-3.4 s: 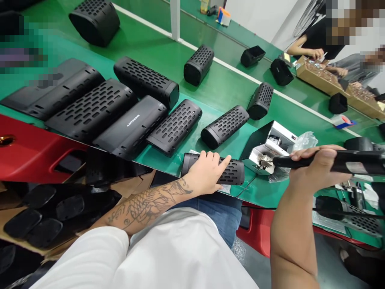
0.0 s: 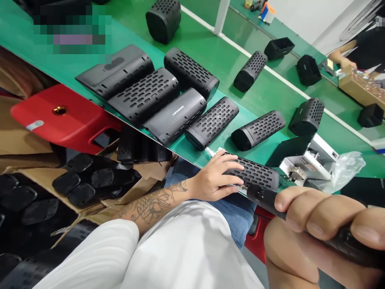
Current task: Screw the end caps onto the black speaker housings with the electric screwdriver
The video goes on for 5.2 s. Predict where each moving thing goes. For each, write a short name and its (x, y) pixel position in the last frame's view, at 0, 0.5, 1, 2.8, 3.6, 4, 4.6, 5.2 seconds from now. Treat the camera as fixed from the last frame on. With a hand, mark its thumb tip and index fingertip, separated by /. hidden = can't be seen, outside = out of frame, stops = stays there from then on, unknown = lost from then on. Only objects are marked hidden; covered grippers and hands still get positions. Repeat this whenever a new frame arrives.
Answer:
black electric screwdriver: (337, 234) hidden hidden hidden (361, 227) outside outside (371, 229)
black perforated speaker housing: (248, 173) (247, 173) (246, 175) (304, 80) (302, 101) stops
black perforated speaker housing: (250, 71) (250, 71) (250, 71) (250, 71) (282, 68) (306, 99) (247, 174) (249, 173)
left hand: (231, 188)/(238, 184) (233, 190)/(235, 190) (225, 186)/(238, 162) (299, 89)/(282, 74) (279, 86)/(264, 72) (266, 116)/(285, 79) (220, 175)/(247, 161) (223, 175)/(247, 160)

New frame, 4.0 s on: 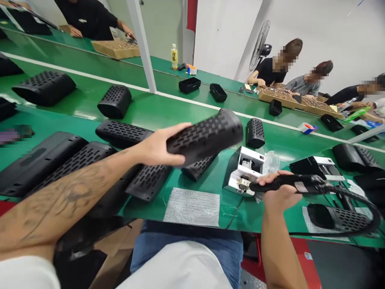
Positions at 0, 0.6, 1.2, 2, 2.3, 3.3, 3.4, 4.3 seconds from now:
black electric screwdriver: (290, 184) (291, 210) (269, 235) (259, 238) (266, 233) (247, 239) (234, 240) (224, 235)
black perforated speaker housing: (205, 138) (204, 206) (206, 204) stops
left hand: (184, 159)/(189, 127) (179, 221)/(198, 195) (181, 220)/(198, 193) (182, 220)/(199, 193) (181, 221)/(198, 194) (186, 223)/(180, 188) stops
right hand: (292, 185)/(278, 173) (314, 232)/(276, 196) (290, 257)/(249, 222) (278, 267)/(238, 224) (296, 259)/(250, 222) (296, 281)/(240, 223) (267, 284)/(222, 226) (249, 262)/(208, 223)

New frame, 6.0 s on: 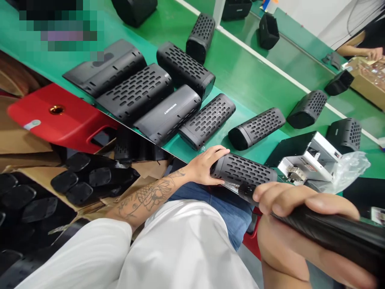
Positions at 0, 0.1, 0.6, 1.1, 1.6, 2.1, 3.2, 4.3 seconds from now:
black electric screwdriver: hidden (311, 216) (283, 196) (272, 198) outside outside (366, 228) outside
black perforated speaker housing: (244, 173) (244, 170) (238, 168) (233, 167) (237, 190) (239, 170) stops
left hand: (222, 183)/(230, 150) (223, 184)/(231, 151) (225, 184)/(233, 150) (223, 184)/(231, 151) (214, 215)/(235, 224) (236, 186)/(254, 164) (240, 183)/(254, 160) (235, 184)/(253, 159)

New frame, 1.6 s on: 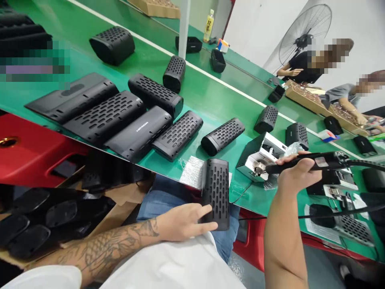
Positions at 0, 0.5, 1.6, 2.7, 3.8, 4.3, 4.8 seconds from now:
black electric screwdriver: (307, 163) (325, 186) (287, 191) (305, 175) (257, 186) (308, 164) hidden
black perforated speaker housing: (215, 193) (215, 174) stops
left hand: (197, 225)/(216, 227) (215, 191)/(226, 167) (217, 187)/(226, 163) (212, 188)/(224, 163) (210, 188)/(225, 163) (211, 187)/(224, 162) (201, 187)/(207, 157)
right hand: (309, 158)/(297, 156) (359, 205)/(309, 175) (287, 208)/(263, 187) (320, 178)/(298, 169) (245, 206)/(229, 182) (314, 158)/(300, 158) unknown

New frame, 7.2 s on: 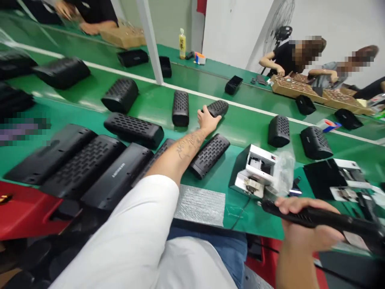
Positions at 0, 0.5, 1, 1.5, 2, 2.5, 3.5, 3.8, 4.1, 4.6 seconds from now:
black electric screwdriver: (322, 221) (315, 226) (309, 231) (308, 199) (292, 193) (287, 264) (280, 248) (293, 194) (279, 211) (239, 262)
black perforated speaker housing: (215, 111) (221, 125) stops
black perforated speaker housing: (180, 108) (185, 107) (193, 103) (207, 202) (204, 206) stops
left hand: (220, 119)/(208, 108) (198, 117)/(181, 104) (191, 109)/(183, 101) (175, 223)/(199, 193) (181, 220)/(197, 200) (187, 223)/(182, 187) (188, 223)/(186, 191) (188, 223)/(183, 193) stops

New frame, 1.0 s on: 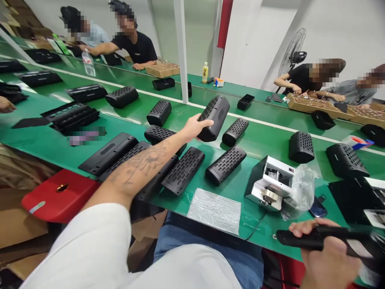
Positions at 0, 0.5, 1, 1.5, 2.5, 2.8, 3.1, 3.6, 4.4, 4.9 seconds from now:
black electric screwdriver: (331, 241) (326, 205) (309, 199) (303, 254) (296, 243) (309, 199) (295, 211) (257, 240) (254, 236) (303, 193)
black perforated speaker housing: (213, 117) (223, 206) (220, 210) (220, 210) (220, 211) (219, 208) (220, 209) (221, 209) stops
left hand: (212, 122)/(204, 116) (194, 222)/(216, 194) (198, 221)/(214, 201) (203, 226)/(201, 189) (204, 225)/(204, 193) (204, 226)/(201, 194) (205, 226)/(201, 194) (206, 228)/(203, 194) (206, 226)/(203, 192) (207, 223)/(207, 192)
right hand: (323, 231)/(317, 221) (332, 205)/(317, 192) (308, 198)/(296, 191) outside/(287, 234) (308, 263)/(280, 230) (310, 198)/(304, 194) unknown

